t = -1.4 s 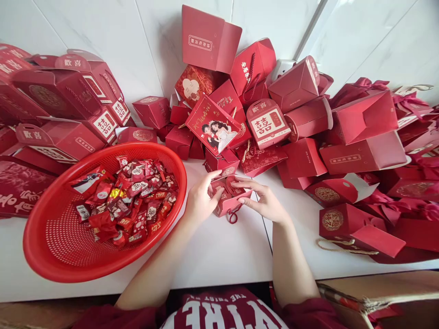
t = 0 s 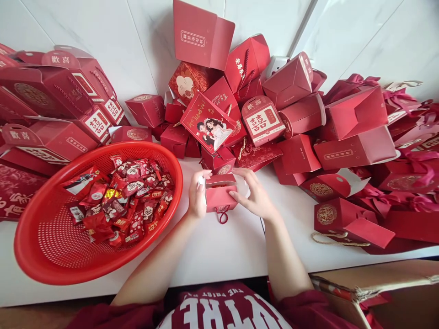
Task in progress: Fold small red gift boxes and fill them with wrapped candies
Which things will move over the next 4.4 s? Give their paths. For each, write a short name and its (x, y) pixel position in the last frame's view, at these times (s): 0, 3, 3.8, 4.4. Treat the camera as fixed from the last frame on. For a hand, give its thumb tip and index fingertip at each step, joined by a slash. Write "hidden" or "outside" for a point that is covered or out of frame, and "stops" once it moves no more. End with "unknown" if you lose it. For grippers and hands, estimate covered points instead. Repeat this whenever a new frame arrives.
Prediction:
red double-happiness gift box with cord handle: (221, 194) hidden (12, 116) outside
right hand: (232, 193)/(233, 172) (244, 177)/(240, 177) stops

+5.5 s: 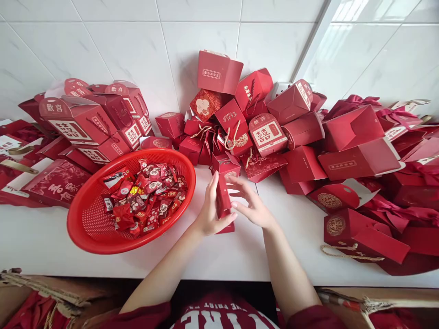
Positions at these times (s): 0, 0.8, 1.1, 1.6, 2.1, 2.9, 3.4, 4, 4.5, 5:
red gift box with wedding couple picture: (224, 199) (229, 206) (229, 196) (231, 195) (229, 192) (224, 194) (216, 193) stops
right hand: (234, 202)/(230, 179) (237, 188)/(243, 179) (242, 190)/(244, 188) (246, 179)/(248, 182) (237, 189)/(239, 175) (236, 194)/(226, 179) (225, 191)/(216, 180) stops

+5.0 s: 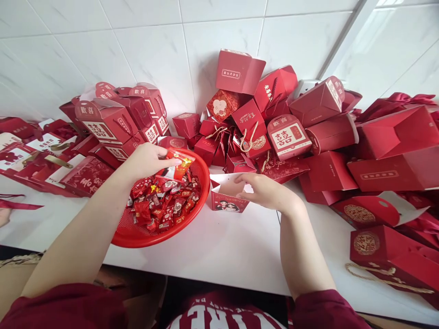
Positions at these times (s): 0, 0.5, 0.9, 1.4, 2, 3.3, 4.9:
red gift box with wedding couple picture: (230, 195) (230, 197) (230, 197) (230, 197) (229, 199) hidden (253, 195)
large orange-red candy packet: hidden (226, 169) (234, 174) (236, 184) (231, 190) (232, 195) hidden
right hand: (238, 194)/(232, 185) (239, 193)/(231, 183) (240, 192)/(240, 190) (241, 193)/(232, 183) (242, 190)/(237, 190) unknown

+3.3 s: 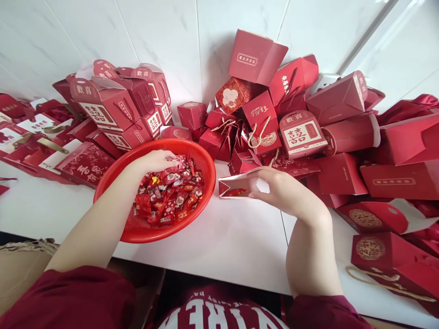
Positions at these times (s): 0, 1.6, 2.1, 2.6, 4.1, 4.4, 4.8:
red gift box with wedding couple picture: hidden (265, 195) (267, 186) (238, 199) stops
large orange-red candy packet: (236, 192) hidden hidden hidden (142, 166) stops
left hand: (180, 164)/(178, 161) (274, 219)/(254, 221) unknown

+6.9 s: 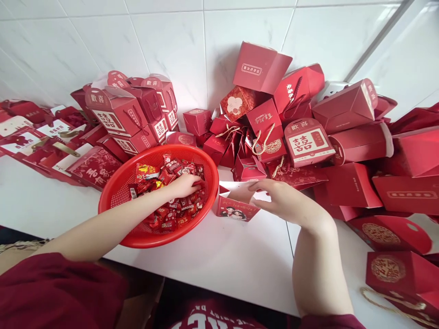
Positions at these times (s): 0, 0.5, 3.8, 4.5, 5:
red gift box with wedding couple picture: (237, 204) hidden (237, 205) (248, 212) (255, 201)
small red wrapped candy: hidden (199, 172) (231, 192) (244, 214) hidden
left hand: (202, 189)/(204, 187) (205, 174)/(203, 173) (234, 195)/(224, 194) (226, 210)/(234, 208) (255, 196)/(262, 181)

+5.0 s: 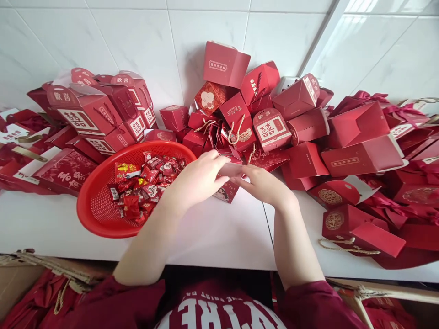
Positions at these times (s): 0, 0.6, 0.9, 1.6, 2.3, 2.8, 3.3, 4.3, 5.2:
red gift box with wedding couple picture: (228, 182) (231, 184) (228, 185) (235, 207) hidden hidden (41, 213) hidden (29, 202)
left hand: (226, 176)/(232, 163) (230, 184)/(225, 175) (230, 186)/(227, 180) (239, 192)/(239, 198) unknown
right hand: (235, 178)/(234, 178) (243, 181)/(250, 159) (239, 185)/(232, 181) (245, 190)/(243, 199) (265, 177)/(264, 180) (256, 179)/(256, 183) (254, 179)/(254, 183) (256, 177)/(255, 182) (251, 176)/(250, 180)

